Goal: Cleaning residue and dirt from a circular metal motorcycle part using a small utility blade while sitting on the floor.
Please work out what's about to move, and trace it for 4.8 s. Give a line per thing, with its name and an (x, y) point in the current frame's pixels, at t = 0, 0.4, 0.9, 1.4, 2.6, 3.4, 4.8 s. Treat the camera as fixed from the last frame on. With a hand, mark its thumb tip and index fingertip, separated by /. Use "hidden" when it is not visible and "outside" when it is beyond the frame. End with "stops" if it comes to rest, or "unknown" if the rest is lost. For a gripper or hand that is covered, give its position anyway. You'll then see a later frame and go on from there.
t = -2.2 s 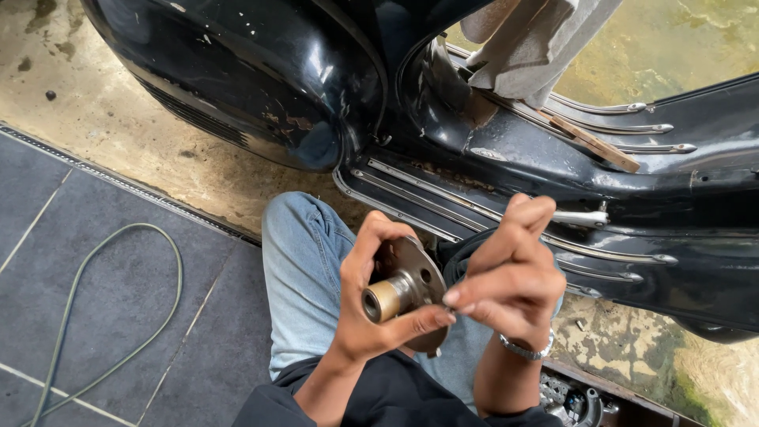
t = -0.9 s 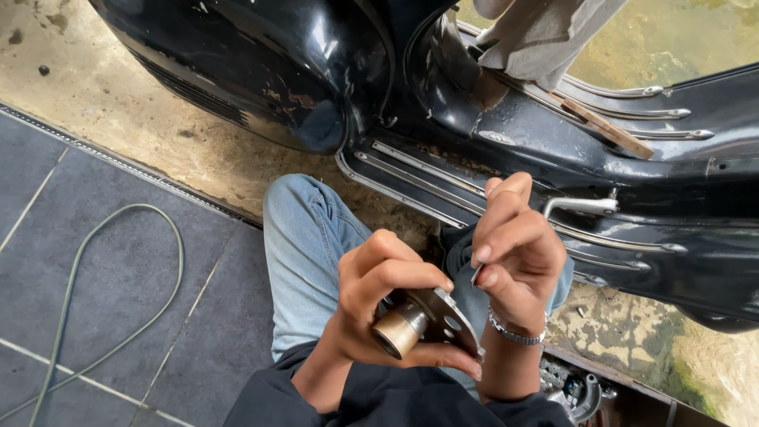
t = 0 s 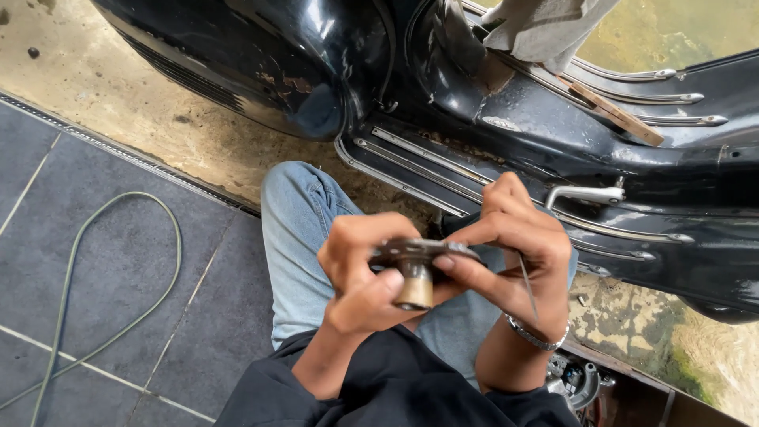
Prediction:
round perforated metal plate with brass hub: (417, 261) (401, 241) (416, 246) (380, 258) (435, 268) (429, 269) (425, 341)
small steel utility blade: (527, 282) (511, 289) (519, 266) (486, 259) (480, 288) (466, 279) (459, 373)
left hand: (465, 258)/(392, 286) (444, 231)/(387, 174) (450, 282)/(427, 178) (359, 247)/(414, 164) (450, 249)/(461, 222) (438, 245)/(448, 220) (444, 314)/(457, 295)
right hand: (438, 266)/(449, 256) (423, 274)/(431, 257) (531, 312)/(454, 224) (506, 253)/(488, 240) (487, 286)/(489, 276) (471, 279)/(473, 266) (469, 370)/(464, 364)

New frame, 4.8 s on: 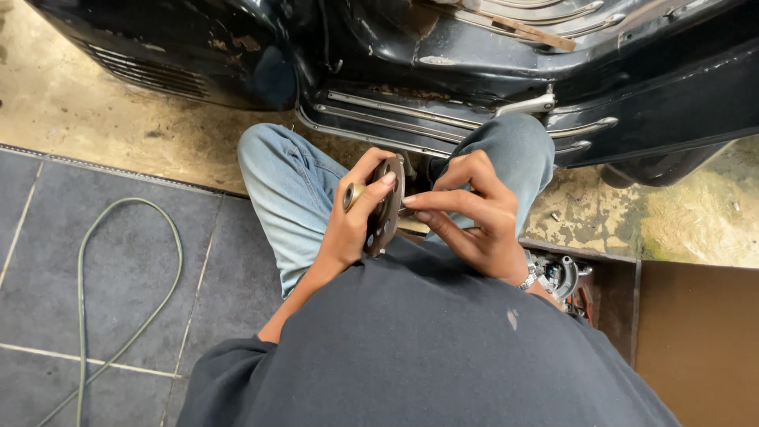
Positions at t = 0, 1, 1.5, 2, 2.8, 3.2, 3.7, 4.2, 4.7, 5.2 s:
round perforated metal plate with brass hub: (384, 210) (387, 140) (386, 125) (391, 127) (385, 132) stops
small steel utility blade: (408, 211) (447, 162) (428, 178) (435, 193) (426, 192) (428, 193) (424, 193) (425, 192) (423, 194) (427, 209)
left hand: (392, 178)/(403, 166) (399, 107)/(416, 86) (394, 102)/(403, 76) (401, 110)/(403, 79) (395, 109)/(402, 87) (395, 111)/(400, 85) (393, 110)/(401, 87) (394, 116)/(399, 91) (395, 116)/(400, 94) (398, 128)/(403, 97)
right hand: (416, 208)/(409, 201) (446, 166)/(448, 154) (431, 189)/(444, 170) (445, 182)/(453, 182) (437, 186)/(444, 181) (439, 184)/(446, 180) (435, 185)/(444, 179) (437, 184)/(447, 180) (434, 187)/(443, 182) (437, 200)/(443, 194)

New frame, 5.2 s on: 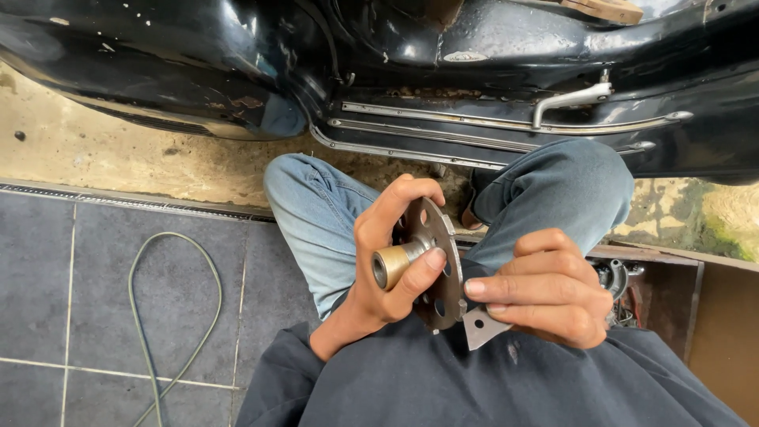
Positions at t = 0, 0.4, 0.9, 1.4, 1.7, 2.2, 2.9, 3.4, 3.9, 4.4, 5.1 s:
round perforated metal plate with brass hub: (428, 256) (421, 261) (405, 288) (408, 278) (416, 274) (417, 274) (418, 274) (419, 273) (413, 272) (430, 276) (434, 272)
small steel utility blade: (483, 326) (487, 335) (498, 335) (487, 317) (482, 307) (482, 310) (481, 309) (483, 308) (480, 305) (505, 264) (493, 252)
left hand: (444, 258)/(445, 203) (439, 271)/(432, 200) (452, 307)/(408, 230) (441, 252)/(450, 301) (445, 281)/(424, 207) (448, 285)/(427, 211) (449, 283)/(429, 210) (452, 284)/(431, 208) (448, 282)/(420, 210) (446, 282)/(449, 226) (452, 272)/(453, 216)
right hand: (494, 314)/(501, 307) (502, 324)/(503, 314) (517, 318)/(501, 309) (493, 310)/(479, 293) (489, 320)/(474, 286) (478, 342)/(472, 293) (478, 336)/(471, 291) (479, 335)/(470, 301) (474, 335)/(470, 286) (501, 267)/(496, 251) (480, 246)/(495, 243)

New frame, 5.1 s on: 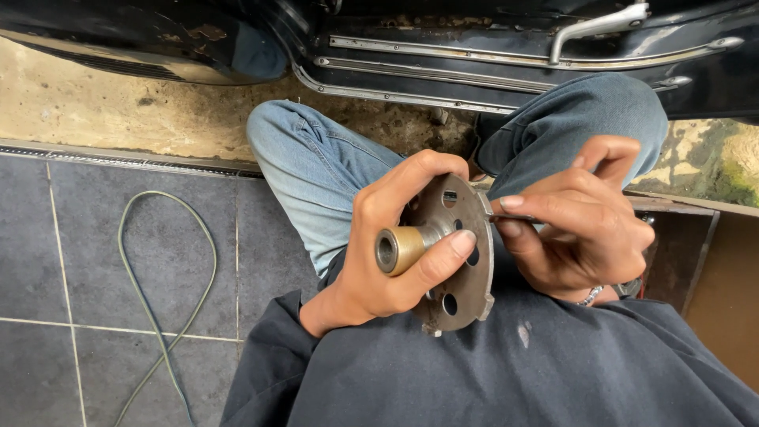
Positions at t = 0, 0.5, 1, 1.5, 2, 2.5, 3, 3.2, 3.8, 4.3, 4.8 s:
round perforated metal plate with brass hub: (445, 244) (449, 244) (449, 237) (459, 291) (447, 308) (447, 309) (451, 305) (454, 303) (450, 302) (452, 294) (462, 304)
small steel utility blade: (512, 217) (516, 216) (544, 231) (521, 280) (478, 228) (471, 233) (462, 233) (464, 232) hidden hidden hidden
left hand: (466, 244)/(468, 176) (479, 248)/(468, 180) (515, 250)/(447, 137) (501, 340)/(435, 194) (462, 352)/(445, 168) (468, 346)/(456, 170) (488, 342)/(479, 165) (490, 340)/(455, 145) (489, 328)/(438, 146) (489, 329)/(436, 131) (501, 335)/(453, 149)
right hand: (497, 210)/(515, 207) (494, 218)/(502, 201) (513, 230)/(509, 222) (516, 272)/(507, 271) (488, 225)/(489, 213) (476, 227)/(479, 220) (479, 220)/(473, 222) (478, 217)/(475, 221) (470, 229)/(468, 226) (471, 230)/(464, 217) (462, 218)/(455, 209)

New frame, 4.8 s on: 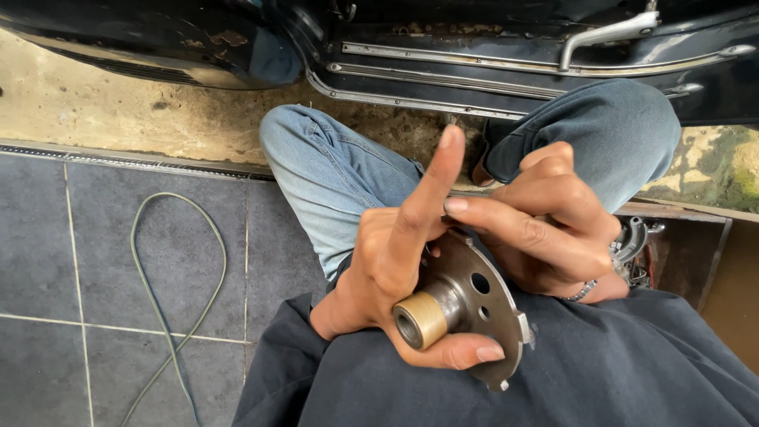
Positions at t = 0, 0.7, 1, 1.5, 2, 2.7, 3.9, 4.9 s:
round perforated metal plate with brass hub: (464, 305) (454, 315) (449, 305) (429, 237) (436, 231) (434, 215) (465, 168) (551, 251)
small steel utility blade: hidden (522, 219) (535, 219) (529, 237) (471, 267) (464, 229) (491, 115) (641, 122)
left hand: (503, 337)/(457, 150) (480, 342)/(454, 156) (476, 325)/(448, 152) (440, 223)/(452, 139) (453, 205)/(465, 144) (445, 185)/(460, 155) (479, 246)/(478, 80) (601, 342)/(593, 88)
right hand: (465, 220)/(459, 210) (534, 225)/(524, 200) (547, 225)/(541, 200) (545, 239)/(536, 221) (460, 277)/(457, 243) (452, 247)/(450, 229) (494, 121)/(474, 115) (684, 118)/(705, 102)

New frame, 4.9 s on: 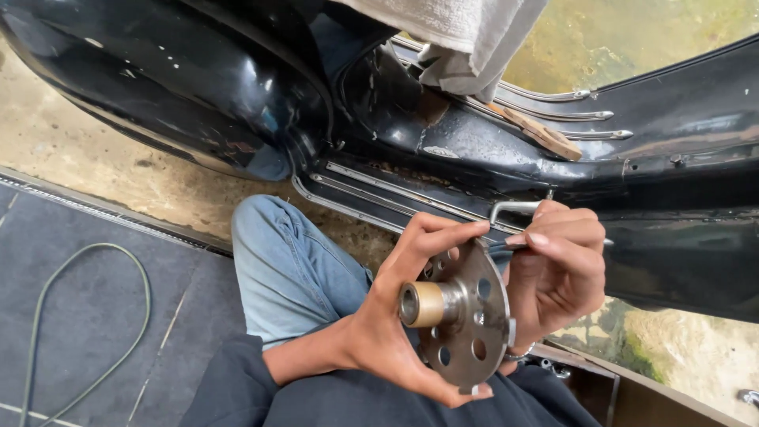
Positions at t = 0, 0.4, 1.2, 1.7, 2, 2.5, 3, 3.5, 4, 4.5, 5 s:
round perforated metal plate with brass hub: (459, 308) (461, 304) (455, 296) (440, 283) (432, 267) (429, 253) (450, 257) (442, 240) (441, 239) (448, 267) (440, 261)
small steel utility blade: (508, 247) (506, 246) (520, 303) (506, 267) (504, 243) (495, 220) (483, 196) (463, 202) (461, 193) (483, 233) (456, 196)
left hand: (484, 379)/(483, 223) (484, 381)/(487, 223) (478, 372)/(471, 213) (476, 354)/(451, 203) (462, 332)/(438, 195) (464, 318)/(412, 177) (460, 286)/(428, 204) (430, 229)/(447, 217) (432, 232)/(448, 216) (434, 245)/(472, 259) (436, 271)/(460, 320)
right hand: (526, 249)/(533, 243) (518, 238)/(525, 240) (543, 303)/(538, 299) (526, 272)/(523, 265) (501, 251)/(508, 233) (491, 237)/(513, 209) (478, 217)/(504, 186) (456, 220)/(477, 188) (450, 209)/(454, 182) (472, 230)/(469, 232) (453, 207)/(451, 206)

